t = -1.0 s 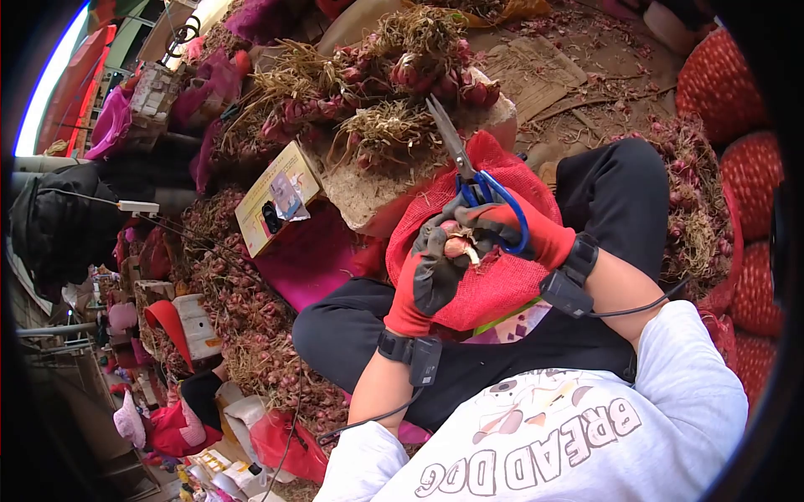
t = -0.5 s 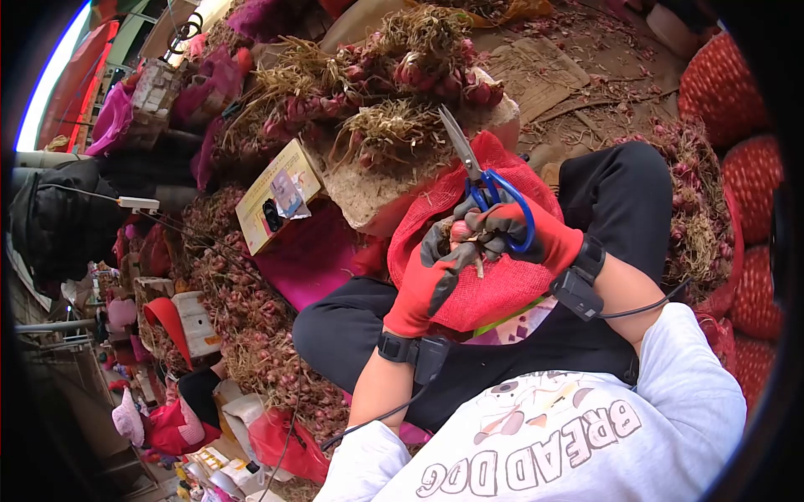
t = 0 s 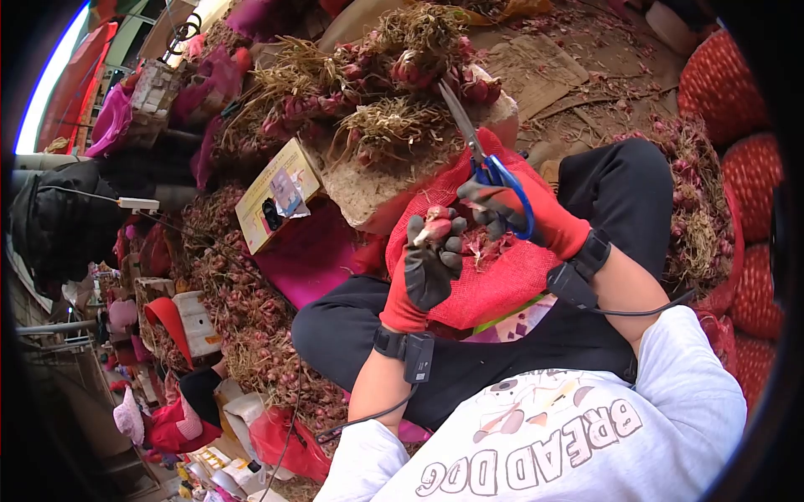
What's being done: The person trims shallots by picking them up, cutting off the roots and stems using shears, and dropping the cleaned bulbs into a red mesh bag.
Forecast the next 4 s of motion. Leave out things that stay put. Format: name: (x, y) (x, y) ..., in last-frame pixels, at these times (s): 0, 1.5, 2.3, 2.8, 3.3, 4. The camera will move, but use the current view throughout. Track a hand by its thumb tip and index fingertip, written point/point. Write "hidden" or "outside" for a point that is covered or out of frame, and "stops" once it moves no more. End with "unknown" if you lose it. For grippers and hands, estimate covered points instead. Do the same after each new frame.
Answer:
blue-handled shears: (482, 163) (478, 178) (474, 182) (475, 209) (477, 215) (480, 203)
red shallot with pale stem: (437, 226) (436, 227) (448, 225) (398, 232) (403, 235) (410, 225)
left hand: (410, 225)/(441, 211) (421, 214)/(446, 206) (437, 226)/(441, 209) (390, 231)/(398, 216) (385, 217)/(408, 230) (394, 222)/(408, 205)
right hand: (473, 193)/(466, 194) (477, 203)/(474, 195) (469, 216)/(468, 202) (491, 226)/(494, 196) (496, 229)/(499, 199) (490, 220)/(487, 197)

